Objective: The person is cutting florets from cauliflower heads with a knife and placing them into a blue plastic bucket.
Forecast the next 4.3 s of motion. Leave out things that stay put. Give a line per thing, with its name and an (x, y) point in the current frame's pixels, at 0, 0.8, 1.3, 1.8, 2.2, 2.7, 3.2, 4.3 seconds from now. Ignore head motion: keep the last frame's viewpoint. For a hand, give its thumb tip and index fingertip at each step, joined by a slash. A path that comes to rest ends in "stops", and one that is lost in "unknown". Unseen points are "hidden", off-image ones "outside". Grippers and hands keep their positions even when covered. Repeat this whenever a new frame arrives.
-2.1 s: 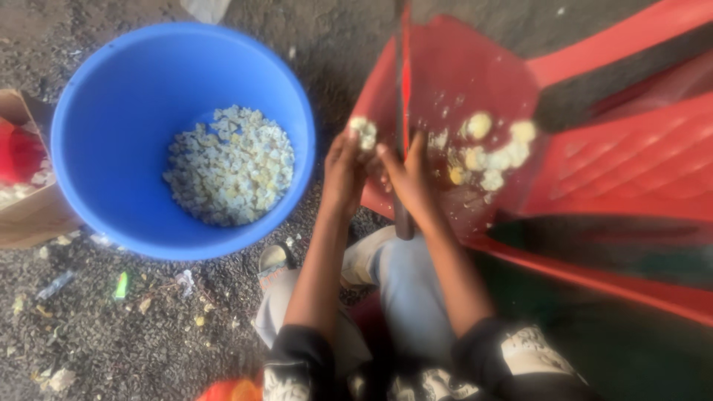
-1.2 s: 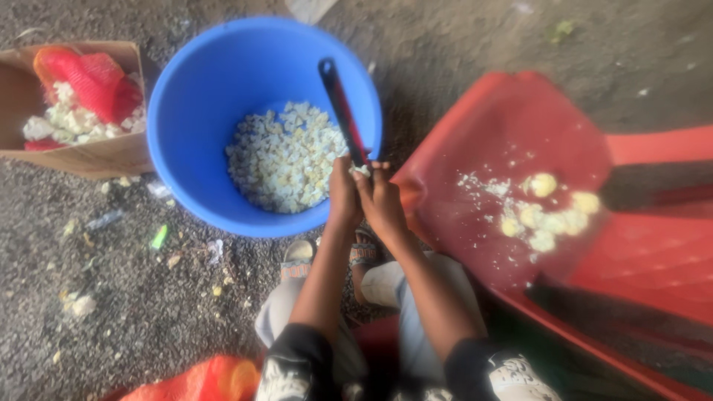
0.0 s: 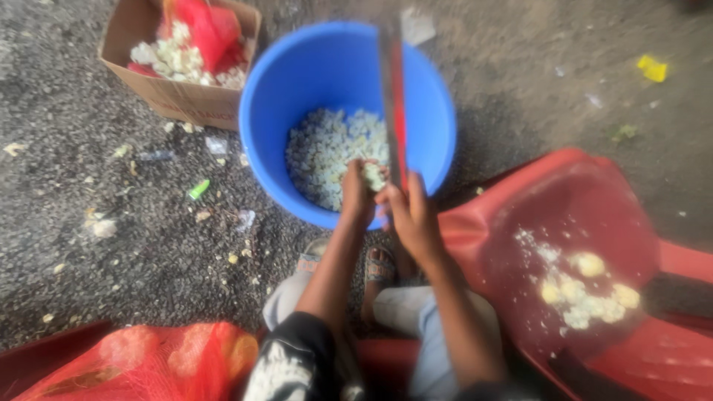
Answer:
long red and black knife: (394, 123) (363, 151) (349, 165) hidden hidden hidden (361, 157) (405, 155)
cauliflower piece: (373, 175) (372, 187) (375, 185) (386, 188) (397, 191) (385, 189) stops
left hand: (356, 155)/(375, 158) (371, 164)/(373, 173) (358, 167)/(371, 168) (360, 165)/(389, 171) (386, 180)/(387, 179) (371, 168)/(391, 177) (378, 172)/(387, 180) (385, 177)/(388, 175)
right hand: (389, 189)/(390, 178) (382, 219)/(383, 211) (394, 214)/(393, 184) (396, 198)/(404, 183) (400, 201)/(411, 188) (395, 209)/(400, 202) (397, 210)/(399, 204) (401, 200)/(412, 185)

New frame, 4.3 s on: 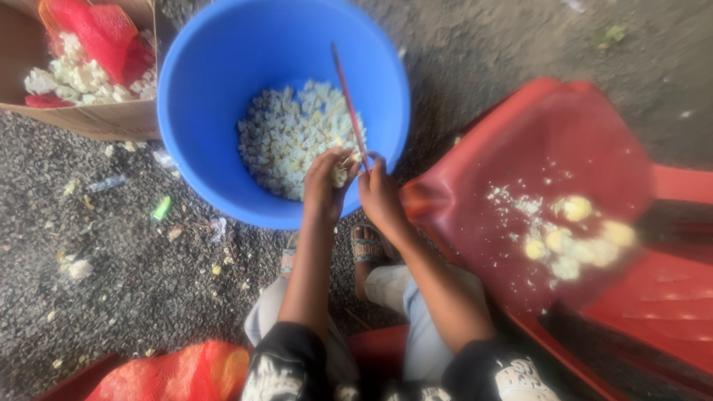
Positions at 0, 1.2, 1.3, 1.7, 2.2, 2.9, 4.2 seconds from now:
long red and black knife: (354, 123) hidden hidden hidden (312, 152) hidden (429, 125)
yellowish cauliflower piece: (534, 248) (534, 248) (534, 248) (534, 248) (534, 248) (534, 248) (409, 178)
left hand: (336, 154)/(341, 151) (329, 148)/(335, 146) (330, 149)/(335, 145) (325, 152)/(331, 141) (308, 145)/(322, 146) (483, 204)/(480, 187) (395, 170)/(412, 165)
right hand: (362, 173)/(370, 155) (342, 193)/(347, 171) (342, 191)/(346, 172) (344, 194)/(350, 171) (353, 184)/(353, 169) (510, 193)/(519, 187) (420, 184)/(427, 183)

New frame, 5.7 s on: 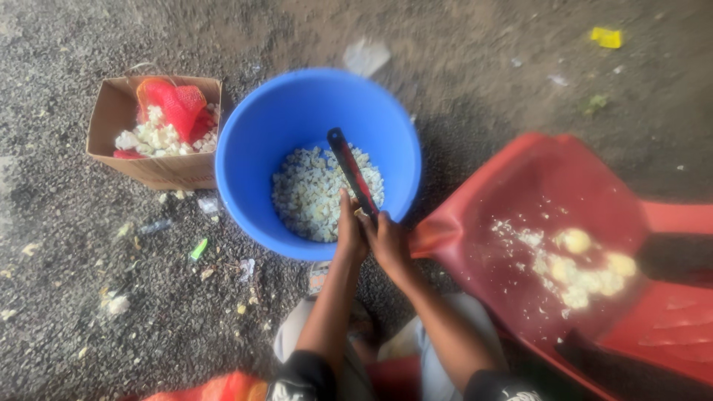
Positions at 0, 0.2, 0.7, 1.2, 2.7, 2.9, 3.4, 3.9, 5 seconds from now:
long red and black knife: (355, 178) (348, 182) (258, 183) (374, 175) hidden (334, 191) (420, 162) hidden (362, 172)
yellowish cauliflower piece: (361, 213) (366, 208) (359, 203) (353, 199) (363, 202) (356, 203) hidden hidden hidden
cauliflower piece: (563, 268) (563, 268) (563, 268) (563, 268) (563, 268) (563, 268) (563, 268) hidden (361, 212)
left hand: (340, 193)/(369, 200) (341, 195)/(369, 203) (343, 191)/(360, 193) (336, 193)/(348, 194) (349, 194)/(360, 193) (341, 192)/(353, 195) (396, 196)/(379, 185) (508, 262)/(505, 248) (345, 199)/(367, 201)
right hand: (362, 217)/(373, 222) (365, 217)/(366, 210) (275, 169)/(280, 208) (374, 223)/(377, 211) (370, 227)/(369, 206) (373, 226)/(372, 200) (446, 212)/(451, 209) (577, 279)/(622, 267) (363, 217)/(378, 218)

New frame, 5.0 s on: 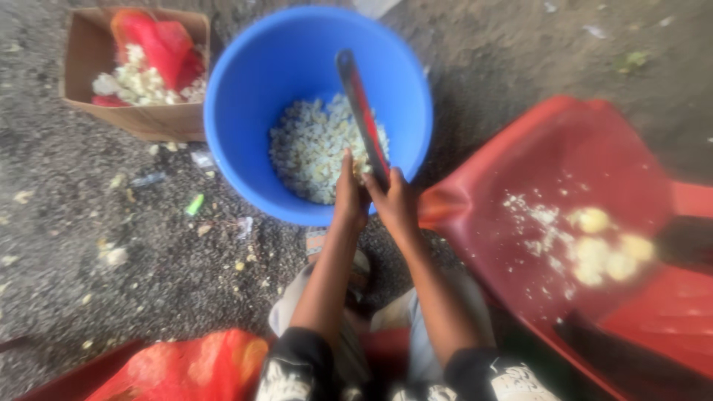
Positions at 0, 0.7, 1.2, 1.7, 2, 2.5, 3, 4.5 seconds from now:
long red and black knife: (365, 125) (319, 144) (321, 136) (288, 89) (341, 128) (312, 160) (317, 168) (325, 134)
cauliflower piece: (362, 169) (328, 184) (332, 180) (327, 171) (332, 176) (342, 177) (345, 175) (348, 176)
left hand: (346, 154)/(369, 157) (314, 173)/(335, 172) (319, 166)/(338, 168) (311, 157)/(328, 153) (301, 158)/(337, 165) (326, 157)/(342, 166) (323, 161)/(345, 158) (337, 160)/(350, 161)
right hand: (365, 175)/(381, 177) (329, 192)/(339, 197) (354, 185)/(338, 186) (291, 160)/(292, 123) (366, 197)/(372, 189) (356, 204)/(357, 189) (368, 189)/(362, 169) (361, 194)/(368, 162)

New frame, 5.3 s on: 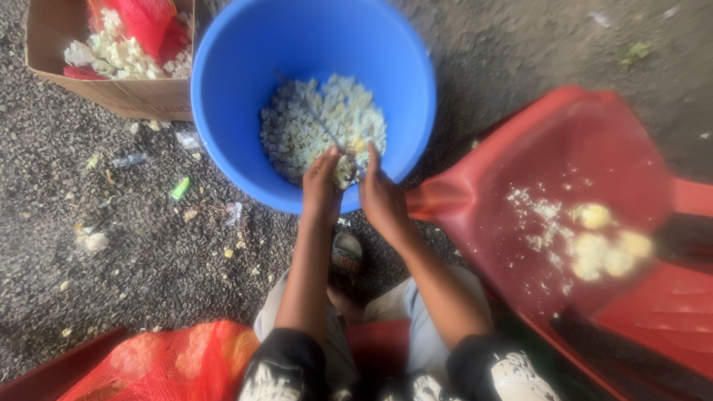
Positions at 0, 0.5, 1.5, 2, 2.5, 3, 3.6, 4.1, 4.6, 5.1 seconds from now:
long red and black knife: (325, 131) (327, 127) (361, 112) (586, 165) (564, 143) (538, 117) (377, 106) (349, 126) (338, 126) (200, 83)
cauliflower piece: (589, 247) (589, 247) (589, 247) (589, 247) (553, 216) (510, 180) (383, 155) (355, 165) (347, 170) (334, 181)
left hand: (334, 154)/(344, 151) (333, 158)/(323, 144) (312, 139)/(321, 132) (508, 219)/(504, 195) (536, 238)/(532, 225) (494, 166)/(503, 171) (364, 133)/(391, 137) (336, 148)/(369, 154) (322, 152)/(360, 161) (299, 155)/(322, 148)
right hand: (365, 178)/(377, 142) (356, 188)/(365, 161) (370, 174)/(389, 135) (566, 198)/(598, 188) (567, 236)/(620, 226) (511, 184)/(514, 180) (393, 171)/(403, 157) (353, 177)/(367, 176) (358, 178)/(357, 183) (234, 86)/(238, 146)

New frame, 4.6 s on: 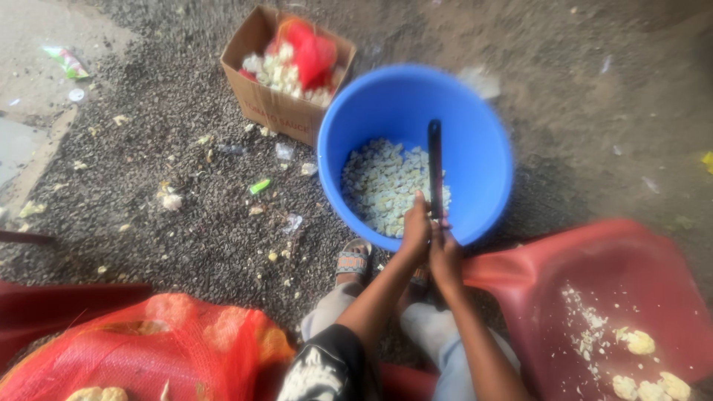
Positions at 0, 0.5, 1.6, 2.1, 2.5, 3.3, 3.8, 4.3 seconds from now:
long red and black knife: (436, 178) (397, 105) (415, 179) (404, 175) (409, 181) (417, 192) (460, 174) (435, 179)
left hand: (416, 192)/(442, 212) (398, 188)/(418, 189) (404, 181)/(421, 190) (422, 190)/(419, 198) (416, 194)/(422, 202) (409, 191)/(420, 211) (431, 206)/(436, 207) (435, 218)/(440, 210)
right hand: (439, 223)/(430, 229) (420, 113)/(395, 153) (420, 231)/(425, 226) (420, 235)/(422, 232) (423, 236)/(429, 227) (428, 229)/(436, 209) (449, 222)/(459, 213) (438, 228)/(447, 219)

